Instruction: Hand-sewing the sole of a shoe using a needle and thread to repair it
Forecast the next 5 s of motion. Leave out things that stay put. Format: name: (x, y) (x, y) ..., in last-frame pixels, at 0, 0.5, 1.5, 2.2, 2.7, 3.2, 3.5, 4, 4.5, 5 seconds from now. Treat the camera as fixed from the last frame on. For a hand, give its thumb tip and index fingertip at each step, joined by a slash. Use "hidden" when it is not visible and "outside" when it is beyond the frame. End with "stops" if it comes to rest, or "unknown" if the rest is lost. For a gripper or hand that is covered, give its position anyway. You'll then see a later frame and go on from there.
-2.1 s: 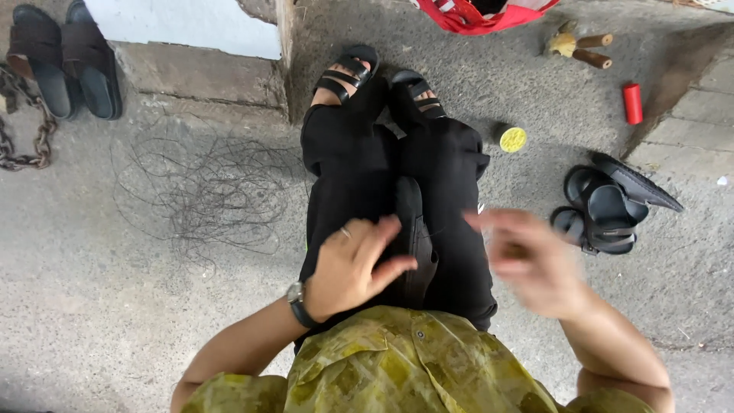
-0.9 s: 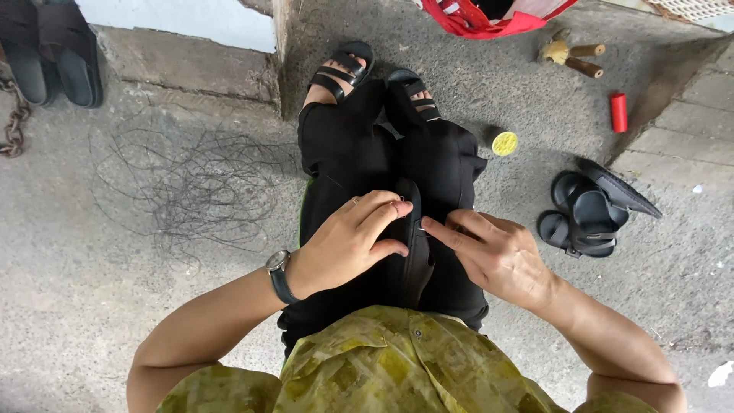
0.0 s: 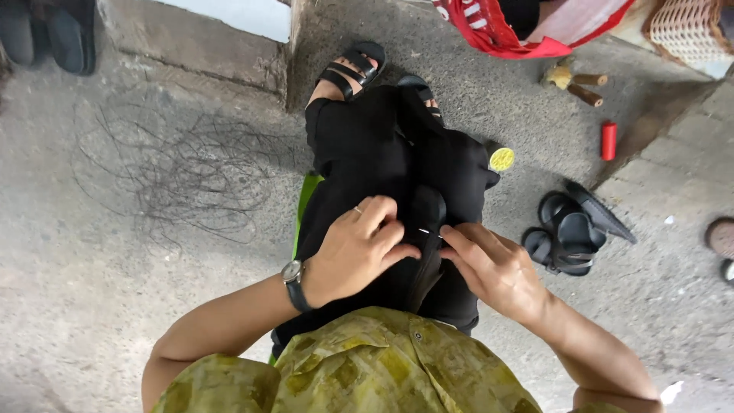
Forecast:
wooden-handled sewing awl: (452, 237) (450, 241) (471, 271) (467, 235) (446, 233) (448, 234) (487, 239) (475, 238) (486, 263) (485, 271)
black sewing thread: hidden hidden (468, 184) (400, 210) (402, 223) (403, 234) (416, 233) (431, 232) (441, 241) (435, 240)
left hand: (422, 256)/(398, 237) (422, 250)/(417, 230) (423, 261)/(399, 245) (377, 180)/(399, 153) (431, 249)/(422, 219) (404, 245)/(408, 238) (429, 241)/(427, 226) (440, 259)/(437, 257) (446, 251)/(451, 239) (443, 248)/(447, 236)
right hand: (447, 249)/(439, 230) (452, 249)/(440, 230) (453, 271)/(457, 238) (477, 233)/(451, 221) (461, 228)/(435, 228) (448, 237)/(445, 226) (507, 238)/(462, 224) (477, 242)/(464, 230) (452, 262)/(457, 245) (449, 266)/(447, 262)

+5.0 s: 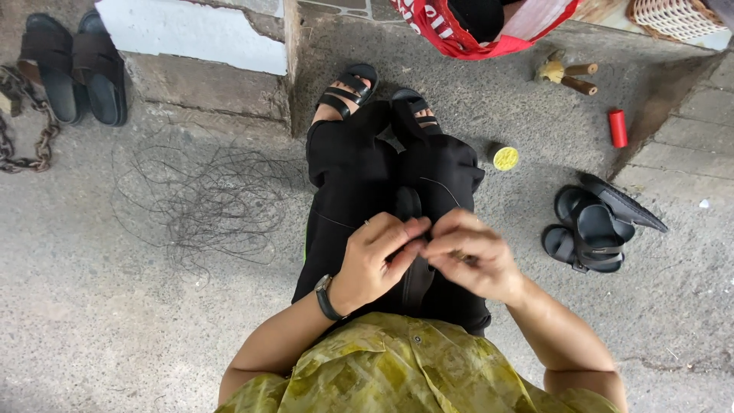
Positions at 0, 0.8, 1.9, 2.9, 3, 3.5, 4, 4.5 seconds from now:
wooden-handled sewing awl: (464, 257) (541, 246) (460, 234) (448, 239) (435, 241) (455, 251) (468, 240) (461, 237)
black sewing thread: (425, 236) (444, 238) (401, 179) hidden hidden hidden hidden (429, 224)
left hand: (423, 239)/(425, 226) (416, 262)/(415, 246) (387, 71)/(392, 128) (424, 263)/(413, 190) (410, 259)/(406, 196) (419, 259)/(422, 198) (425, 258)/(421, 192) (417, 249)/(410, 208)
right hand: (430, 255)/(427, 251) (494, 239)/(475, 229) (438, 221)/(427, 221) (422, 243)/(416, 214) (408, 246)/(402, 224) (436, 241)/(427, 234) (432, 238)/(447, 197) (450, 239)/(452, 216)

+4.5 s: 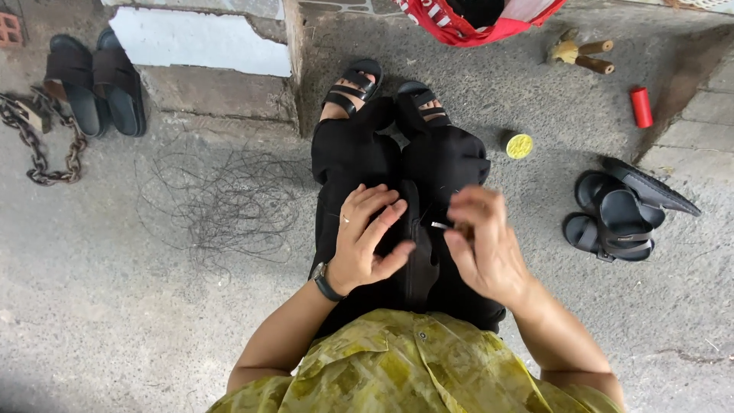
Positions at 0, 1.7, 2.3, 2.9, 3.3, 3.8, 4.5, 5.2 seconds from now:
wooden-handled sewing awl: (459, 229) (476, 239) (445, 227) (445, 227) (422, 224) (445, 220) (451, 223) (447, 228)
black sewing thread: (423, 218) (395, 222) (405, 182) stops
left hand: (414, 243)/(405, 203) (368, 211)/(377, 207) (406, 238)/(405, 205) (412, 236)/(407, 205) (406, 241)/(402, 208) (415, 255)/(399, 198) (413, 254)/(401, 198) (415, 258)/(402, 204)
right hand: (447, 232)/(448, 209) (487, 243)/(463, 233) (458, 220)/(418, 214) (468, 222)/(430, 213) (427, 226)/(412, 222) (443, 218)/(416, 211) (463, 220)/(419, 212) (470, 221)/(429, 214)

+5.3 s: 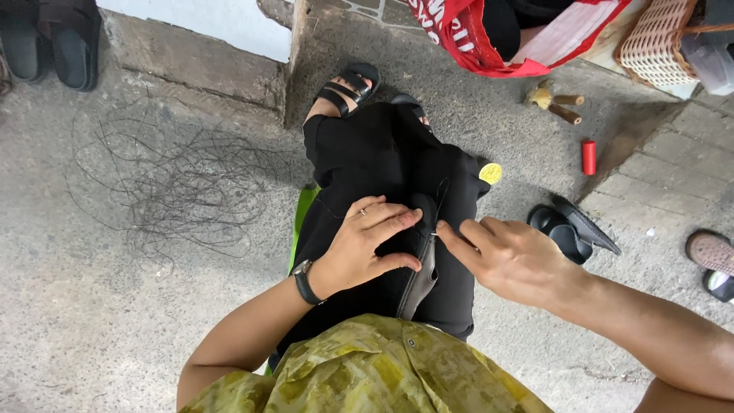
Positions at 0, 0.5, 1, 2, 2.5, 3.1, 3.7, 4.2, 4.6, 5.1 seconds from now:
black slide sandal with ribbed sole: (420, 256) (419, 255) (419, 262) (441, 266) (446, 270) (441, 267) (436, 261) stops
wooden-handled sewing awl: (459, 242) (444, 237) (444, 243) (477, 248) (495, 264) (607, 240) (488, 261) (473, 246) (474, 261) (462, 256)
black sewing thread: (442, 194) (442, 194) (409, 236) (464, 231) (469, 257) (515, 243) (454, 228) (429, 190) (466, 234) (466, 234)
left hand: (423, 269)/(418, 214) (414, 259)/(409, 220) (406, 245)/(398, 224) (448, 254)/(441, 253) (453, 258)/(444, 256) (444, 268)/(426, 210) (436, 168)/(458, 187) (422, 78)/(411, 120) (421, 248)/(433, 196) (420, 265)/(429, 217)
right hand: (480, 238)/(442, 229) (455, 232)/(433, 231) (444, 241)/(434, 231) (449, 249)/(448, 248) (468, 273)/(468, 270) (594, 225)/(590, 210) (462, 255)/(453, 256) (447, 242)/(444, 227) (474, 265)/(463, 246) (470, 260)/(443, 240)

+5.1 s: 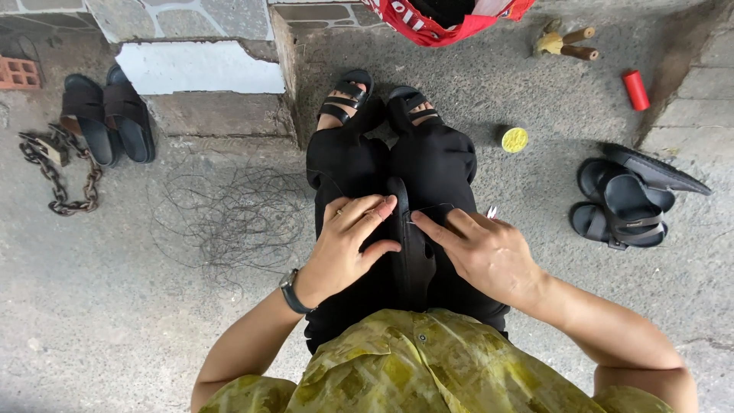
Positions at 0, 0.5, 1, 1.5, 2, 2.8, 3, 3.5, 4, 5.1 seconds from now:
black slide sandal with ribbed sole: (409, 243) (408, 244) (395, 250) (412, 241) (410, 244) (410, 244) (410, 244) (410, 244) (409, 246) (413, 260)
wooden-handled sewing awl: (439, 229) (428, 226) (428, 228) (520, 226) (437, 239) (476, 271) (494, 268) (520, 234) hidden (478, 257)
red thread snips: (491, 213) (491, 213) (491, 213) (491, 213) (491, 213) (491, 213) (491, 213) (491, 213) (492, 217) (451, 255)
black sewing thread: (436, 206) (436, 206) (384, 230) (425, 213) (387, 228) (443, 257) (460, 240) (467, 222) (483, 208) (419, 217)
left hand: (403, 247)/(395, 198) (406, 243)/(395, 197) (375, 251)/(383, 247) (408, 238)/(398, 223) (397, 238)/(385, 228) (373, 218)/(361, 202) (361, 234)/(384, 243) (359, 221)/(354, 208) (442, 239)/(437, 199) (426, 219)/(422, 208)
right hand: (451, 232)/(415, 218) (444, 227)/(410, 212) (420, 236)/(422, 219) (515, 228)/(471, 215) (434, 234)/(424, 222) (464, 270)/(456, 268) (481, 269)/(466, 258) (498, 223)/(490, 213) (484, 221)/(503, 218) (438, 253)/(444, 233)

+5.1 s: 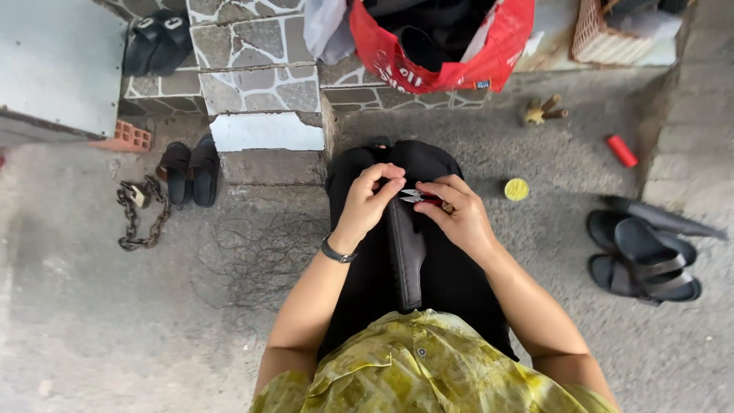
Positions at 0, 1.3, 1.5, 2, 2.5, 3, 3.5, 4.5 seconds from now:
black slide sandal with ribbed sole: (405, 244) (405, 244) (405, 244) (405, 244) (405, 244) (406, 243) (446, 228) (425, 255)
wooden-handled sewing awl: (447, 206) (433, 198) (433, 201) (413, 195) (392, 191) (419, 206) (491, 232) (492, 251)
red thread snips: (422, 197) (406, 195) (408, 197) (392, 192) (398, 195) (402, 197) (522, 190) (511, 206)
black sewing thread: (403, 187) (385, 188) (385, 189) (371, 198) (358, 206) hidden hidden hidden
left hand: (405, 181)/(403, 175) (382, 176)/(382, 175) (379, 172)/(382, 174) (355, 204)/(357, 179) (351, 204)/(355, 206) (300, 222)/(309, 222) (412, 307)/(408, 270) (379, 310)/(381, 284)
right hand: (415, 206)/(417, 185) (402, 202)/(403, 183) (402, 204)/(404, 187) (396, 199)/(392, 182) (383, 198)/(390, 191) (395, 213)/(406, 187) (497, 214)/(503, 208) (489, 214)/(491, 215)

